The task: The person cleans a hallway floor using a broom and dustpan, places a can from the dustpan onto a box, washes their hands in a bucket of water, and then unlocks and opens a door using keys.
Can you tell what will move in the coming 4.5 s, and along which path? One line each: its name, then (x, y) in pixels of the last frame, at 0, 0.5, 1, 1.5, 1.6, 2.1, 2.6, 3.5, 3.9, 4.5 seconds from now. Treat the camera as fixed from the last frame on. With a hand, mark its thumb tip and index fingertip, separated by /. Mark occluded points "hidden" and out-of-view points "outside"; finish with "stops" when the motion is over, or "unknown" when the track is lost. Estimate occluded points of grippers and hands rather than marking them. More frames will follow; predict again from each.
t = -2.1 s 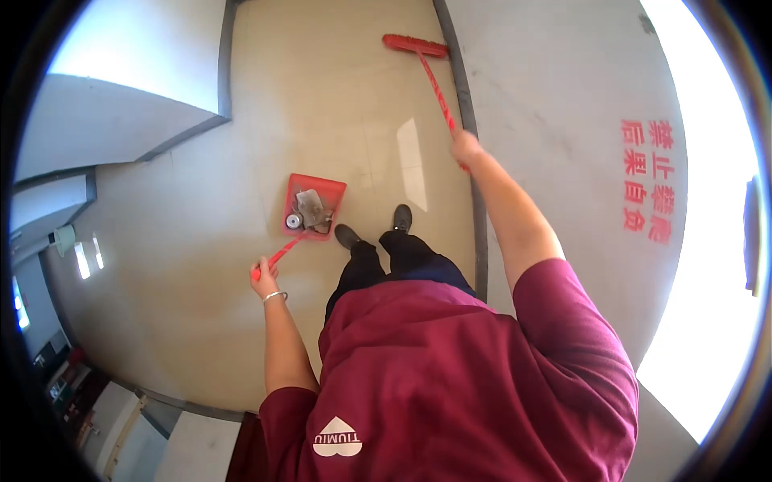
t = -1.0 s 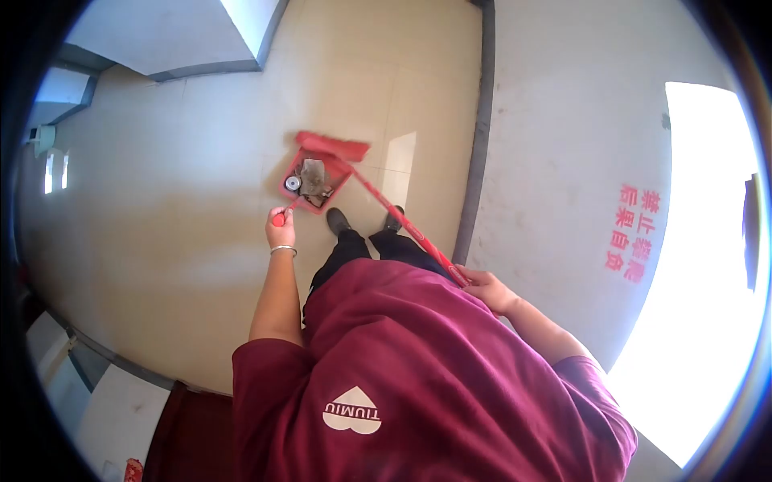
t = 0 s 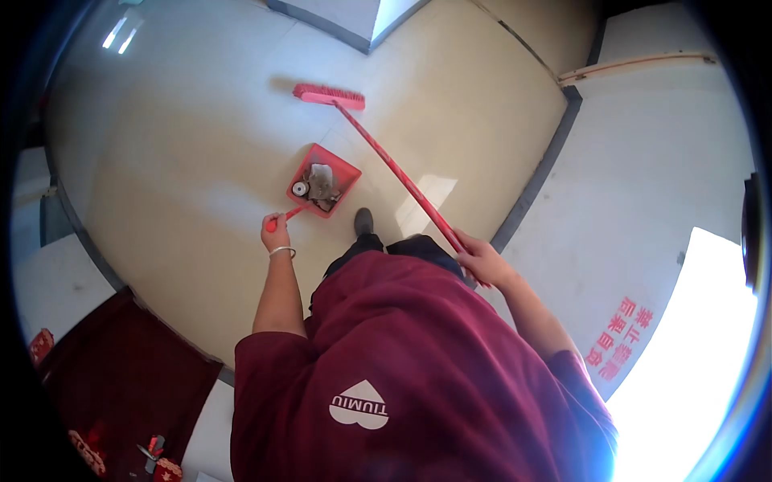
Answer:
red broom: (330, 96) (296, 152) (369, 129) (352, 160) (331, 187) (231, 366) (169, 292) (130, 169) (143, 96) (176, 83)
red long-handled dustpan: (322, 181) (320, 185) (305, 222) (288, 307) (290, 317) (293, 323) (265, 320) (167, 244) (177, 170) (210, 111)
gold drink can: (300, 189) (297, 189) (285, 256) (289, 356) (293, 366) (292, 372) (259, 366) (125, 264) (124, 169) (173, 68)
left hand: (282, 213)/(279, 214) (277, 216)/(273, 219) (272, 320)/(271, 321) (292, 413)/(299, 408) (294, 414)/(301, 410) (294, 410)/(301, 408) (268, 427)/(273, 421) (96, 308)/(101, 310) (82, 192)/(84, 195) (129, 58)/(129, 59)
right hand: (462, 259)/(455, 232) (510, 281)/(495, 260) (483, 237)/(471, 217) (439, 232)/(440, 232) (429, 240)/(431, 241) (283, 349)/(287, 346) (228, 319)/(228, 306) (111, 225)/(116, 222) (91, 98)/(99, 101) outside

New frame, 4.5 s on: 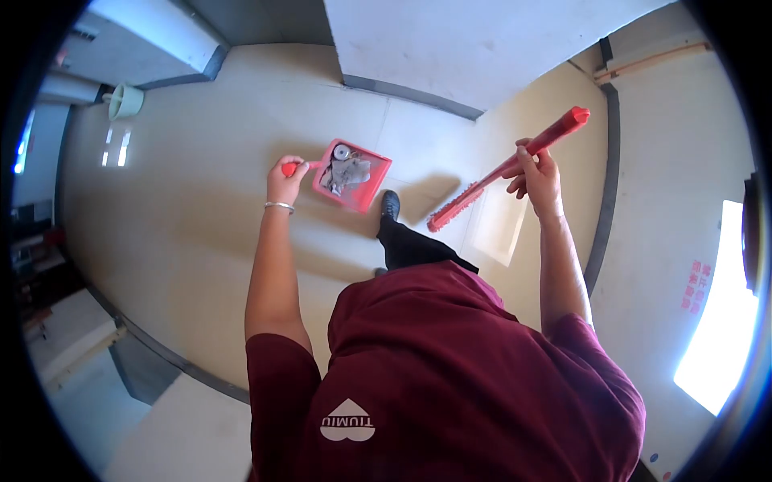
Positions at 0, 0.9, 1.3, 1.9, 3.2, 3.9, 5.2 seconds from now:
red broom: (456, 207) (442, 133) (431, 139) (416, 162) stops
red long-handled dustpan: (351, 175) (382, 131) (380, 133) (373, 137) stops
gold drink can: (341, 153) (407, 101) (401, 102) (392, 104) (372, 115) (365, 127) (401, 41)
left hand: (305, 164)/(300, 165) (404, 64)/(405, 58) (410, 61)/(409, 54) (350, 197)/(343, 185) (320, 184)/(316, 177) (315, 182)/(311, 175) (306, 115)/(297, 98)
right hand: (524, 150)/(519, 146) (507, 47)/(513, 56) (497, 56)/(502, 66) (406, 133)/(410, 136) (381, 124)/(390, 116) (372, 132)/(381, 130) (415, 58)/(441, 56)

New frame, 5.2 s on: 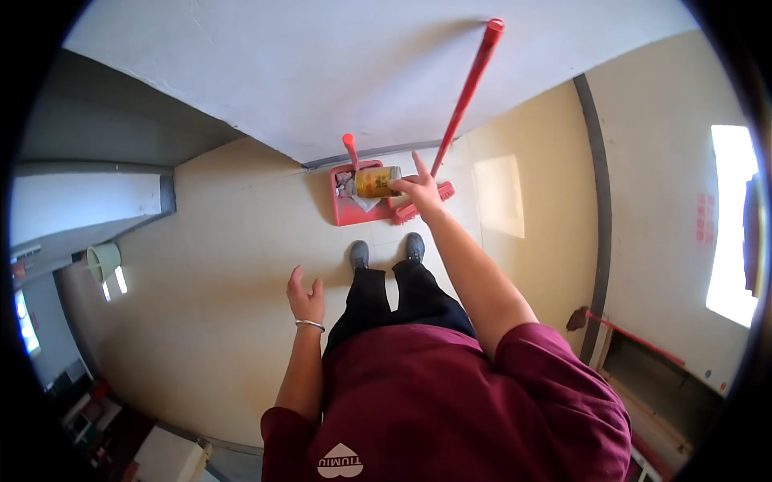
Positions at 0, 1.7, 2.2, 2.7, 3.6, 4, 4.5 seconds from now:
gold drink can: (378, 182) hidden (550, 464) (606, 439) (599, 438) (571, 444) (567, 445)

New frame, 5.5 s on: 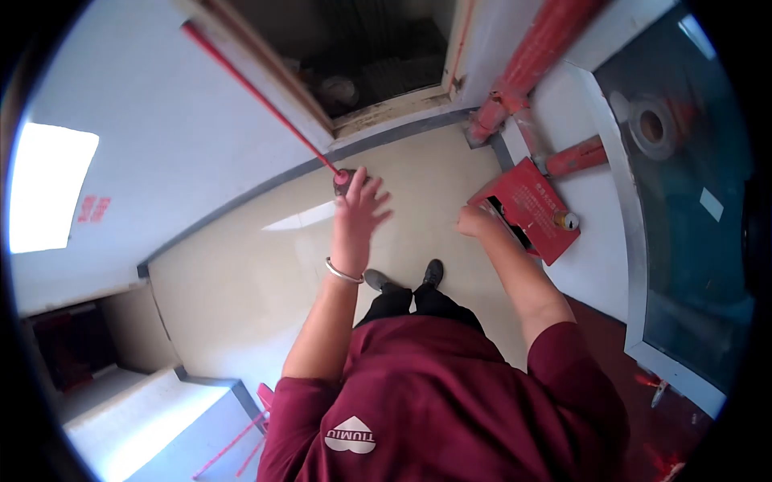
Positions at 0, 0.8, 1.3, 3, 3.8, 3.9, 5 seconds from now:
left hand: (350, 193)/(376, 174) (298, 426)/(305, 429) (307, 413)/(316, 409) (489, 445)/(491, 441) outside outside outside
right hand: (445, 221)/(452, 220) (351, 232)/(361, 231) (225, 303)/(220, 303) (358, 467)/(356, 463) outside outside outside

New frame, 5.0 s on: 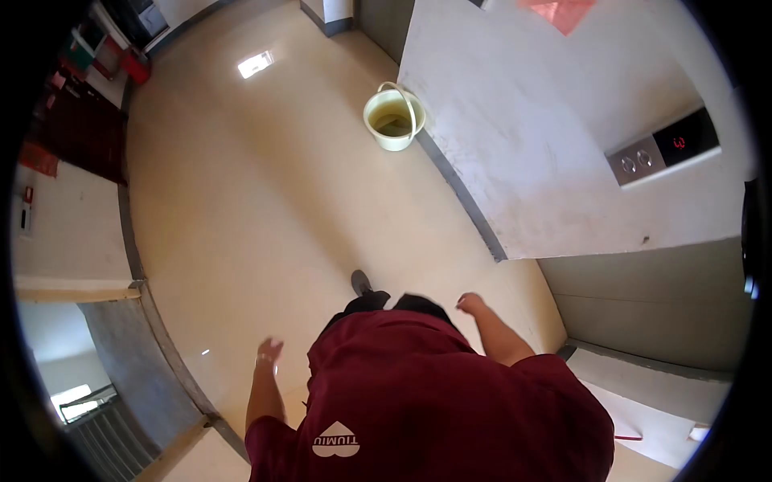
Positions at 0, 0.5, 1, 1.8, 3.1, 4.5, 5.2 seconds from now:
pale green plastic bucket: (393, 119) (393, 119) (397, 122) (360, 133) (311, 452) outside outside
left hand: (278, 340)/(270, 337) (297, 266)/(292, 271) (381, 255)/(383, 262) (423, 312)/(425, 313) (492, 389)/(494, 382) outside outside
right hand: (455, 306)/(459, 304) (420, 143)/(424, 132) (409, 113)/(410, 113) (366, 112)/(367, 111) (304, 463)/(303, 461) outside outside

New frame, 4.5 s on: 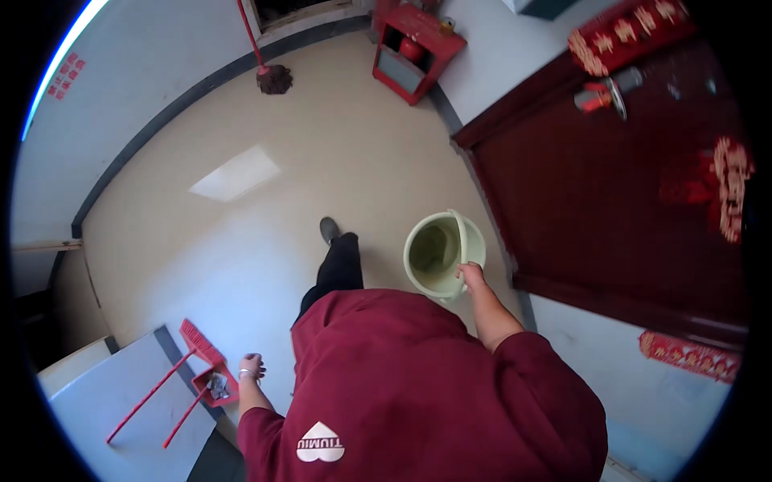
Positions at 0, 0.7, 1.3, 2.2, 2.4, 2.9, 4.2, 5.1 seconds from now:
pale green plastic bucket: (443, 254) (374, 92) (362, 84) (367, 99) stops
left hand: (259, 354)/(259, 355) (256, 240)/(257, 244) (286, 166)/(288, 171) (297, 132)/(307, 142) (296, 100)/(307, 105) (321, 70)/(341, 72) (341, 83)/(344, 97) (364, 98)/(368, 107)
right hand: (458, 264)/(457, 264) (385, 87)/(386, 89) (370, 74)/(373, 77) (397, 73)/(395, 82) (378, 55)/(365, 61) (325, 68)/(320, 66) (352, 121)/(353, 123) (365, 90)/(367, 91)

